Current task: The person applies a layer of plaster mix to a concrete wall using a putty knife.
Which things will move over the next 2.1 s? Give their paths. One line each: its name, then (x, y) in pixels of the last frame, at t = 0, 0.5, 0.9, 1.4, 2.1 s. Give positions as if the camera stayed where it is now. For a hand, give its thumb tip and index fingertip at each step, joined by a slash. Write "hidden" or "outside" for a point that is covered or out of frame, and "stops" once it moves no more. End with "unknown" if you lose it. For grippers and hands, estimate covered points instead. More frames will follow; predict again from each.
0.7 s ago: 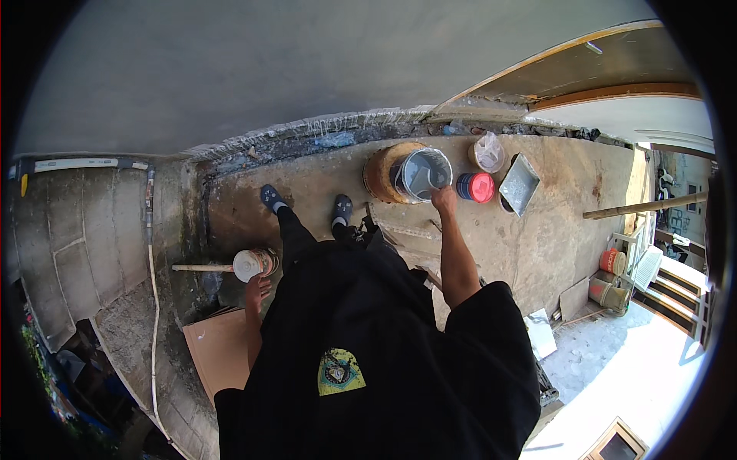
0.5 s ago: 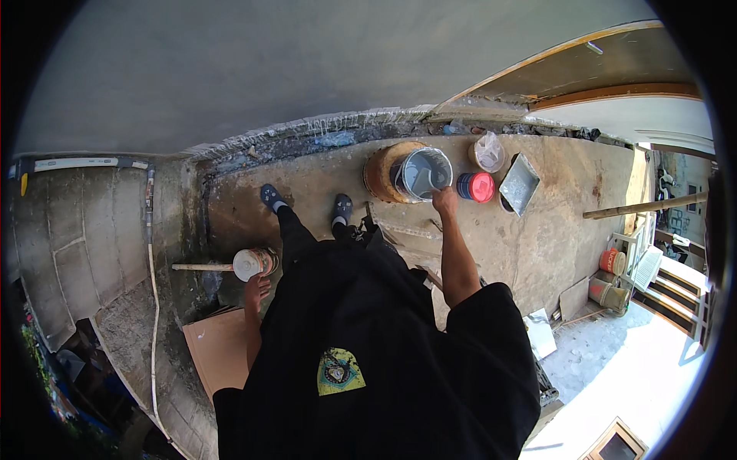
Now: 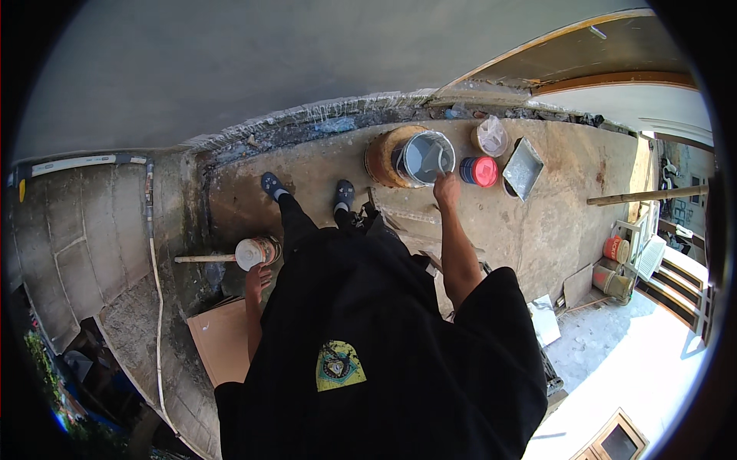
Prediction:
plaster-coated brush with a long handle: (440, 162) (431, 173) (456, 165) (446, 177) (440, 168)
left hand: (258, 264)/(264, 263) (257, 263)/(262, 263) (250, 262)/(255, 260) (250, 268)/(255, 266) (252, 241)/(254, 236)
right hand: (440, 173)/(447, 176) (426, 191)/(432, 193) (447, 181)/(446, 190) (437, 189)/(436, 198) (430, 186)/(432, 190)

